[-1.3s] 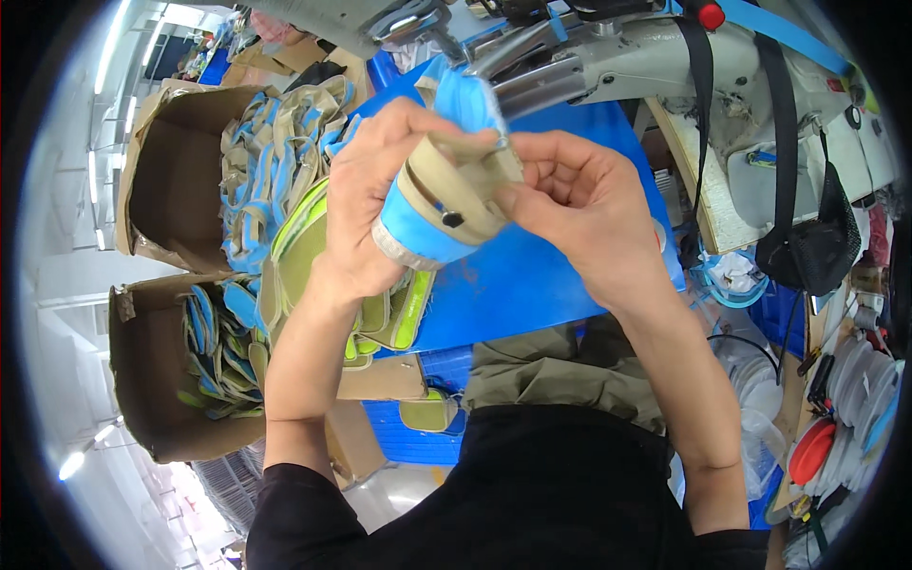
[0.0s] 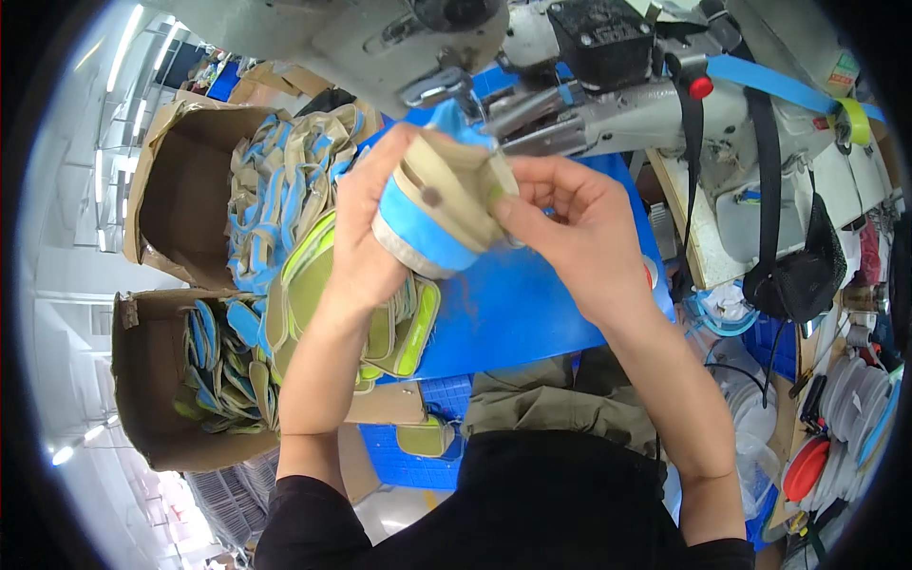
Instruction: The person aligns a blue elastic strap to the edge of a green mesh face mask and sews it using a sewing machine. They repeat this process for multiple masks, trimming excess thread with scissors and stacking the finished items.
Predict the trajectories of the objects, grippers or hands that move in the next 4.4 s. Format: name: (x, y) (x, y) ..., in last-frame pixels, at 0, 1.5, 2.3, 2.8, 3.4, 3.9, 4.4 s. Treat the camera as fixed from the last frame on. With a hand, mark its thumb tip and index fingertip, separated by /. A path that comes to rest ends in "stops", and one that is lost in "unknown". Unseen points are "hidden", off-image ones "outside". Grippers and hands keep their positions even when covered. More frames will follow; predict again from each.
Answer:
green mesh piece with blue and khaki strap: (442, 195) (432, 184) (436, 191) (479, 208) (475, 204) (467, 187) (472, 187)
left hand: (455, 193)/(466, 158) (420, 154)/(432, 134) (435, 160)/(429, 131) (485, 219)/(485, 193) (475, 203)/(480, 174) (479, 172)/(478, 155) (497, 176)/(487, 154)
right hand: (500, 206)/(498, 175) (496, 195)/(504, 166) (495, 194)/(502, 167) (499, 199)/(503, 175) (498, 182)/(506, 162) (501, 199)/(512, 178) (503, 200)/(511, 176)

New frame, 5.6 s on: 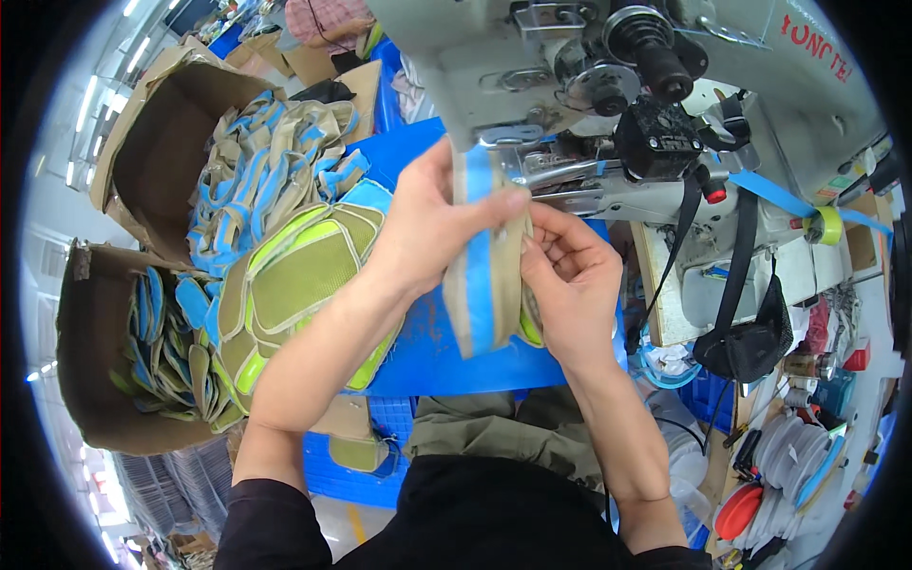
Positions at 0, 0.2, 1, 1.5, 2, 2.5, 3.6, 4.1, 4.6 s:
green mesh piece with blue and khaki strap: (487, 256) (487, 260) (487, 262) (488, 265) (495, 254) (493, 243) (494, 245) (491, 240) (489, 224)
left hand: (525, 200)/(504, 162) (521, 211)/(501, 162) (511, 238)/(500, 202) (518, 235)/(510, 225) (521, 210)/(514, 204) (523, 190)/(510, 185) (502, 226)/(512, 216) (517, 229)/(514, 217) (514, 206)/(509, 191)
right hand: (518, 245)/(520, 211) (520, 237)/(520, 206) (520, 274)/(518, 234) (522, 307)/(520, 269) (532, 301)/(527, 267) (527, 286)/(522, 250) (532, 271)/(526, 236) (523, 289)/(521, 266) (517, 264)/(517, 249)

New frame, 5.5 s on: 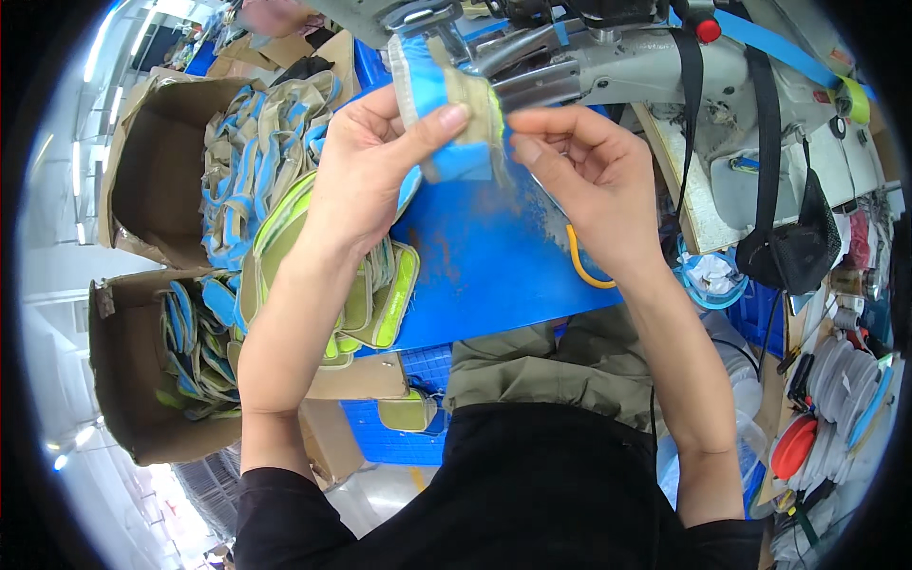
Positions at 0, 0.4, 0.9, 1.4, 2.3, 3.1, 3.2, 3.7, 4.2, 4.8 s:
green mesh piece with blue and khaki strap: (449, 114) (442, 112) (454, 118) (437, 111) (453, 129) (442, 132) (442, 132) (443, 130) (456, 128) (463, 127)
left hand: (461, 115)/(466, 97) (450, 104)/(466, 89) (467, 109)/(475, 97) (448, 110)/(457, 98) (479, 106)/(472, 87) (419, 108)/(444, 109) (416, 108)/(444, 111) (468, 116)/(478, 121) (481, 118)/(488, 121) (486, 106)/(492, 107)
right hand: (522, 151)/(513, 129) (493, 149)/(492, 117) (501, 140)/(498, 114) (482, 154)/(493, 130) (488, 140)/(493, 117) (481, 162)/(482, 137) (481, 162)/(482, 137) (484, 166)/(485, 132) (496, 164)/(493, 123) (503, 154)/(495, 115)

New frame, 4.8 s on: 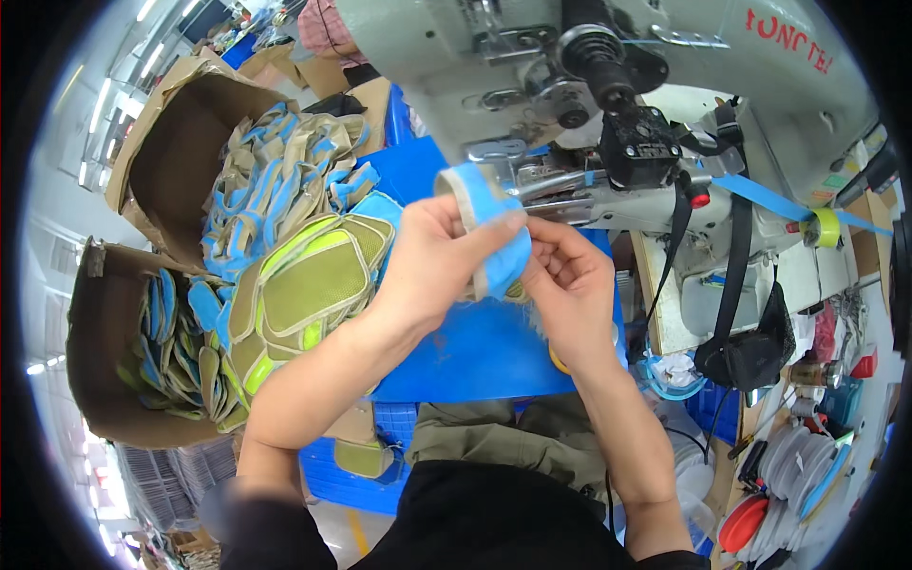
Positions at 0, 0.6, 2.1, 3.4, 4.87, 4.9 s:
left hand: (514, 222)/(517, 221) (497, 219)/(500, 219) (502, 246)/(503, 234) (521, 238)/(514, 215) (500, 227)/(496, 212) (502, 227)/(498, 213)
right hand: (516, 260)/(516, 225) (503, 275)/(502, 243) (515, 282)/(517, 261) (518, 269)/(523, 248) (509, 254)/(518, 237) (509, 253)/(518, 237)

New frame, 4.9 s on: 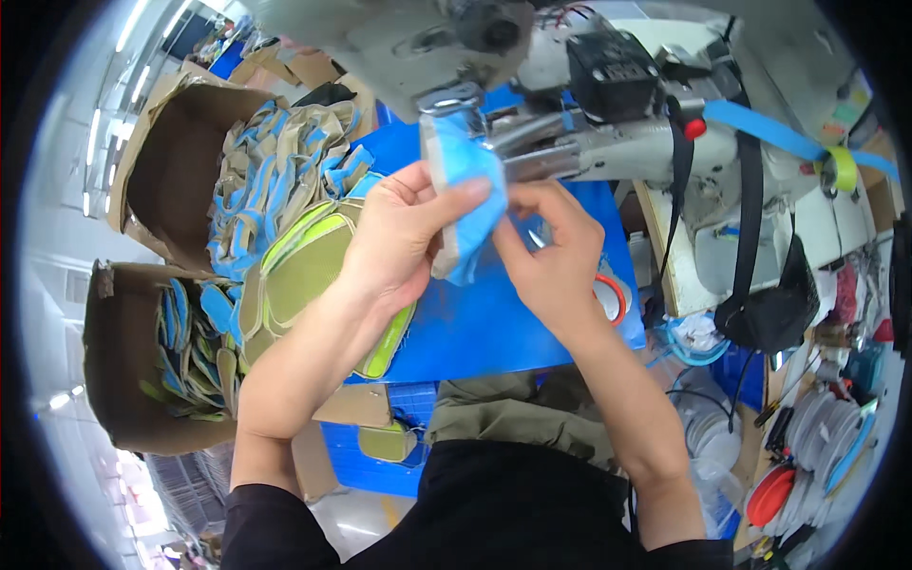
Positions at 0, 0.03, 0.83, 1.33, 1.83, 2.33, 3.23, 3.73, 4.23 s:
green mesh piece with blue and khaki strap: (465, 197) (465, 195) (451, 203) (460, 195) (479, 227) (480, 237) (476, 233) (467, 231) (483, 235)
left hand: (478, 187)/(475, 173) (481, 188)/(477, 174) (462, 177)/(455, 151) (484, 190)/(475, 156) (489, 167)/(475, 140) (492, 185)/(478, 161) (504, 250)/(503, 232) (454, 162)/(461, 156) (443, 154)/(451, 149)
right hand: (495, 216)/(501, 197) (495, 216)/(502, 196) (486, 208)/(491, 189) (479, 219)/(493, 193) (492, 209)/(492, 183) (493, 234)/(495, 213) (641, 173)/(629, 170) (480, 210)/(483, 186) (491, 217)/(485, 189)

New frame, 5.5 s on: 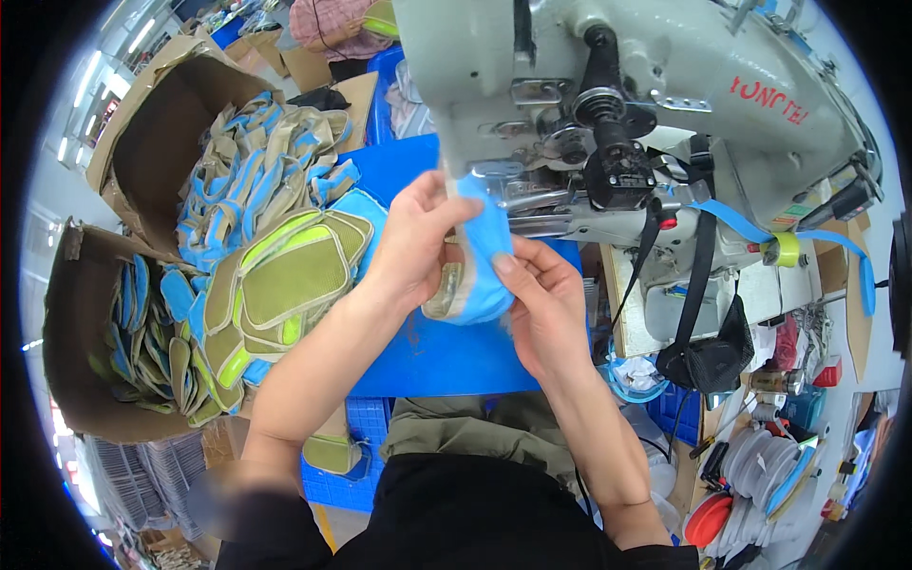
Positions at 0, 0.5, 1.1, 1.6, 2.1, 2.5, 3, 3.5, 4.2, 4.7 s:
green mesh piece with blue and khaki strap: (475, 249) (476, 217) (433, 227) (430, 269) (433, 281) (437, 281) (445, 340) (449, 351) (444, 349) (437, 353)
scissors with orange and red handles: (545, 325) (545, 325) (545, 325) (545, 325) (540, 338) (513, 333) (543, 333) (521, 352) stops
left hand: (478, 202)/(473, 181) (467, 193)/(471, 177) (418, 168)/(432, 161) (423, 254)/(426, 245) (426, 266)/(434, 256) (434, 264)/(440, 254) (459, 400)/(466, 383) (485, 375)/(486, 341) (474, 377)/(477, 355) (388, 374)/(372, 352)
right hand: (500, 259)/(494, 239) (798, 234)/(802, 207) (866, 137)/(852, 134) (650, 317)/(662, 299) (547, 364)/(572, 311) (493, 364)/(518, 308) (539, 353)/(563, 327) (499, 311)/(503, 298) (502, 316)/(506, 311) (432, 379)/(410, 362)

